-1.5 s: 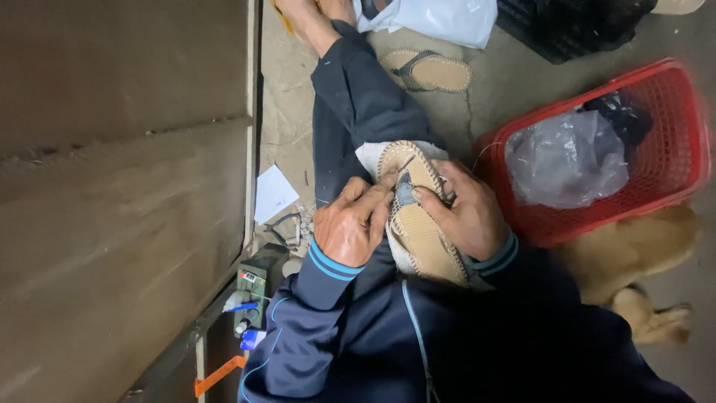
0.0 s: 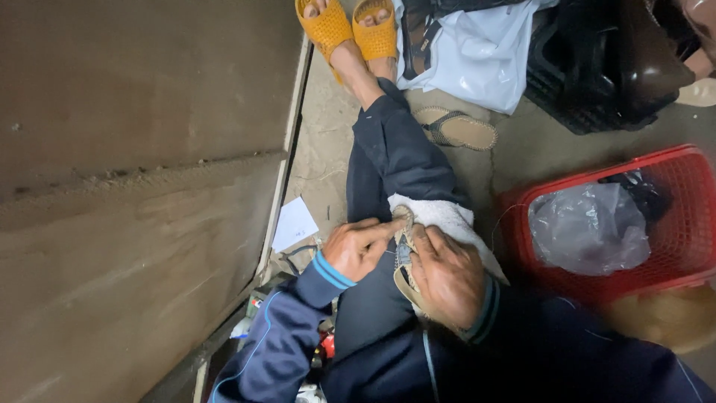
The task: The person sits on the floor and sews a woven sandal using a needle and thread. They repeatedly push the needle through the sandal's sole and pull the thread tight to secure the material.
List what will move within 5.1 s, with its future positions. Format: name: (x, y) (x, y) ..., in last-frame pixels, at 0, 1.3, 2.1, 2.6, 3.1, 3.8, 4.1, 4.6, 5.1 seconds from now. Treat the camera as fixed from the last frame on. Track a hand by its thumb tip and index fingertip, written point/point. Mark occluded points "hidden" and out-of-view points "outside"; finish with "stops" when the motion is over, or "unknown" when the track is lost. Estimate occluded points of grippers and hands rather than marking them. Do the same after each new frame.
tan woven sandal: (407, 260) (406, 279) (404, 284) (409, 281) (403, 277) (409, 281) (410, 283) (426, 286) (426, 275)
sewing needle with white thread: hidden (380, 217) (382, 223) (350, 231) (352, 224) (364, 224) (382, 244) (374, 215) (392, 225)
left hand: (385, 235)/(407, 224) (368, 225)/(371, 223) (371, 229)/(372, 227) (350, 239)/(327, 258) (348, 225)/(353, 249) (362, 231)/(364, 229) (383, 255)/(384, 258) (374, 217)/(364, 208) (403, 220)/(404, 211)
right hand: (409, 256)/(412, 225) (398, 228)/(390, 226) (394, 227)/(381, 204) (392, 235)/(386, 214) (425, 262)/(422, 260) (387, 238)/(403, 236) (391, 234)/(404, 231) (413, 242)/(425, 233) (417, 238)/(429, 232)

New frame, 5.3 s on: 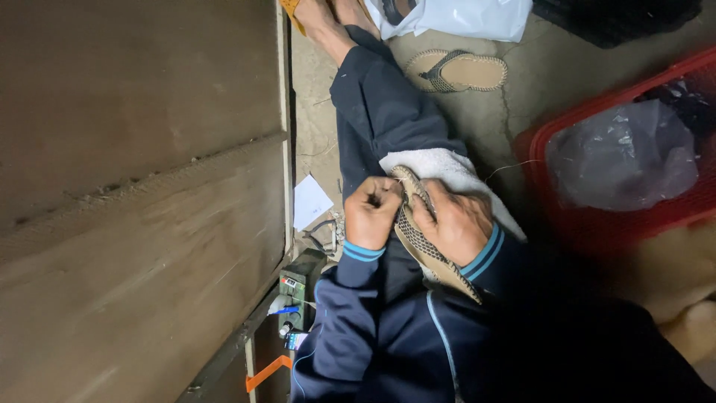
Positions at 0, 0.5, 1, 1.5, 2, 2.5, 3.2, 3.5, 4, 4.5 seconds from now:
tan woven sandal: (427, 236) (417, 245) (412, 247) (407, 246) (418, 242) (414, 245) (439, 233) stops
sewing needle with white thread: (392, 186) (275, 267) (346, 220) (371, 208) (391, 218) (386, 228) (360, 201) (399, 205) (403, 193) (407, 192)
left hand: (392, 189)/(396, 188) (260, 268)/(266, 283) (350, 214)/(345, 209) (376, 197)/(384, 192) (387, 201)/(389, 192) (383, 207)/(388, 196) (366, 216)/(363, 202) (392, 221)/(396, 197) (395, 214)/(402, 194) (395, 220)/(401, 201)
right hand: (411, 200)/(424, 189) (395, 209)/(412, 195) (435, 188)/(434, 168) (392, 200)/(400, 202) (428, 201)/(426, 211) (415, 230)/(427, 204) (437, 221)/(444, 192) (424, 210)/(440, 192) (425, 205)/(436, 185) (423, 210)/(434, 189)

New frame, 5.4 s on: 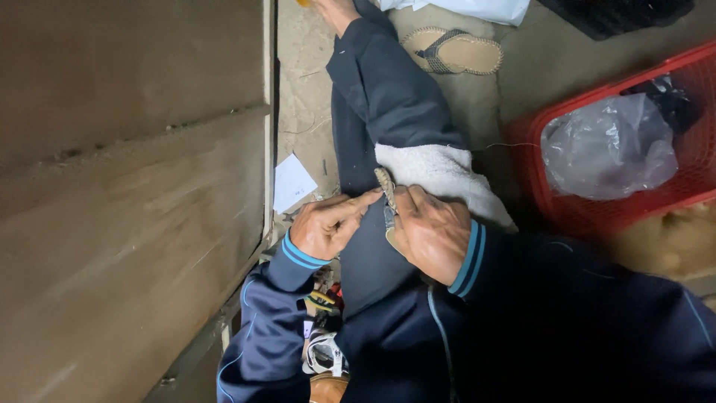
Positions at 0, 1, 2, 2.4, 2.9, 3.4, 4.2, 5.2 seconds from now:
tan woven sandal: (394, 218) (406, 244) (411, 241) (416, 240) (414, 240) (414, 241) (425, 234) (424, 236)
sewing needle with white thread: (383, 194) (377, 190) (386, 185) (368, 196) (349, 200) (359, 207) (377, 204) (285, 250)
left hand: (360, 207)/(381, 194) (353, 211)/(362, 193) (377, 193)/(379, 193) (377, 202)/(351, 220) (352, 210)/(342, 226) (374, 205)/(368, 203) (375, 210)/(367, 224) (276, 257)/(284, 264)
right hand: (400, 222)/(399, 192) (399, 194)/(395, 174) (408, 193)/(389, 166) (405, 190)/(379, 163) (419, 208)/(409, 194) (404, 213)/(404, 172) (414, 203)/(416, 175) (448, 197)/(455, 186)

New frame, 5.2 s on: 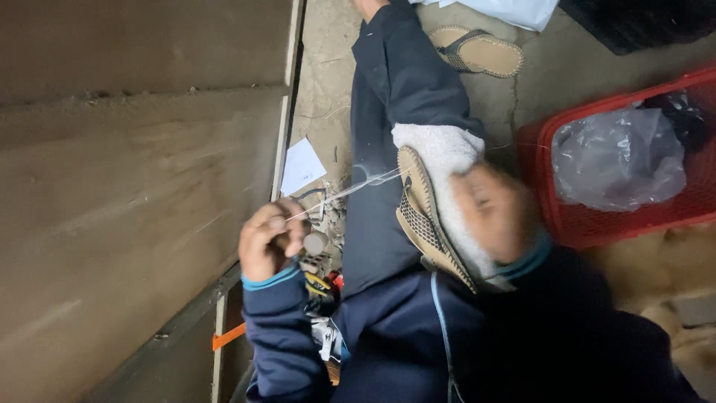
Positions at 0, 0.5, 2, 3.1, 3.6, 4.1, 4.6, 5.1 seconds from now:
tan woven sandal: (428, 221) (428, 221) (428, 223) (452, 209) (453, 208) (419, 207) (405, 202) (404, 200)
sewing needle with white thread: (291, 218) (356, 185) (393, 203) (439, 168) (441, 166) (407, 178) (395, 178) (398, 172)
left hand: (282, 223)/(288, 232) (353, 187)/(351, 177) (392, 199)/(406, 178) (420, 197)/(431, 174) (422, 192)/(436, 176) (385, 201)/(405, 182) (364, 189)/(390, 180) (378, 179)/(403, 170)
right hand: (454, 182)/(462, 174) (435, 178)/(429, 157) (421, 221)/(439, 180) (451, 203)/(467, 165) (449, 201)/(466, 164) (420, 209)/(429, 174) (408, 214)/(409, 176) (402, 214)/(409, 174)

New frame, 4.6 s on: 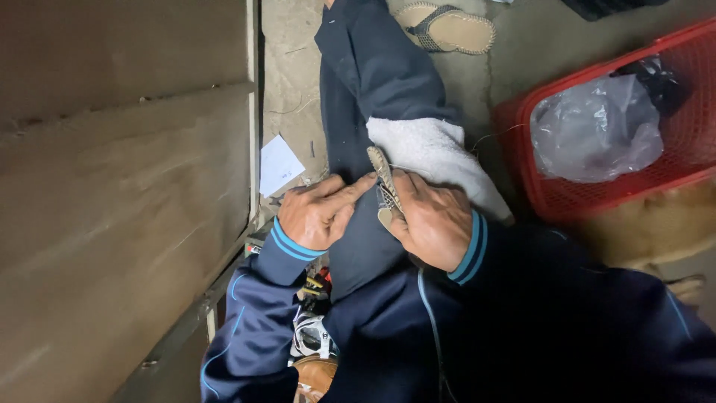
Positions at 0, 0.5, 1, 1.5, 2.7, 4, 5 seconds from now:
tan woven sandal: (390, 199) (389, 198) (397, 227) (404, 227) (402, 220) stops
sewing needle with white thread: (378, 179) (380, 172) (371, 178) (381, 175) (333, 195) (381, 236) (362, 191)
left hand: (347, 194)/(373, 181) (359, 181)/(385, 170) (342, 191)/(355, 181) (366, 185)/(372, 181) (345, 198)/(329, 216) (386, 229)/(381, 243) (354, 183)/(362, 175)
right hand: (395, 213)/(392, 172) (389, 214)/(392, 171) (383, 185)/(384, 165) (399, 180)/(392, 173) (408, 192)/(432, 204) (387, 196)/(395, 176) (389, 197)/(406, 178)

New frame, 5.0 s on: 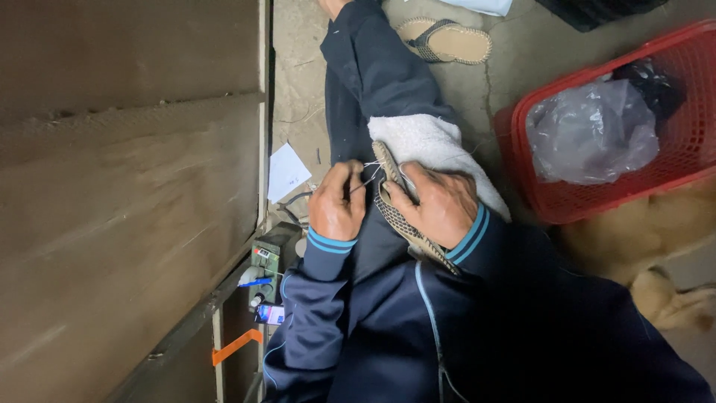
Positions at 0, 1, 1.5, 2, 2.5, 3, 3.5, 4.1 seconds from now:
tan woven sandal: (405, 213) (411, 213) (404, 213) (406, 210) (407, 208) (408, 209) (426, 233) (440, 290)
sewing needle with white thread: (362, 185) (275, 253) (369, 177) (368, 179) (372, 190) (377, 199) (361, 252) (359, 269)
left hand: (355, 177)/(362, 169) (278, 256)/(262, 249) (363, 179)/(370, 170) (373, 174)/(377, 165) (372, 173)/(382, 162) (377, 185)/(385, 167) (367, 253)/(348, 229) (386, 273)/(366, 252)
right hand: (388, 188)/(404, 171) (509, 147)/(527, 128) (398, 170)/(399, 167) (431, 144)/(433, 168) (451, 147)/(452, 177) (433, 195)/(445, 173) (449, 266)/(443, 236) (461, 315)/(459, 292)

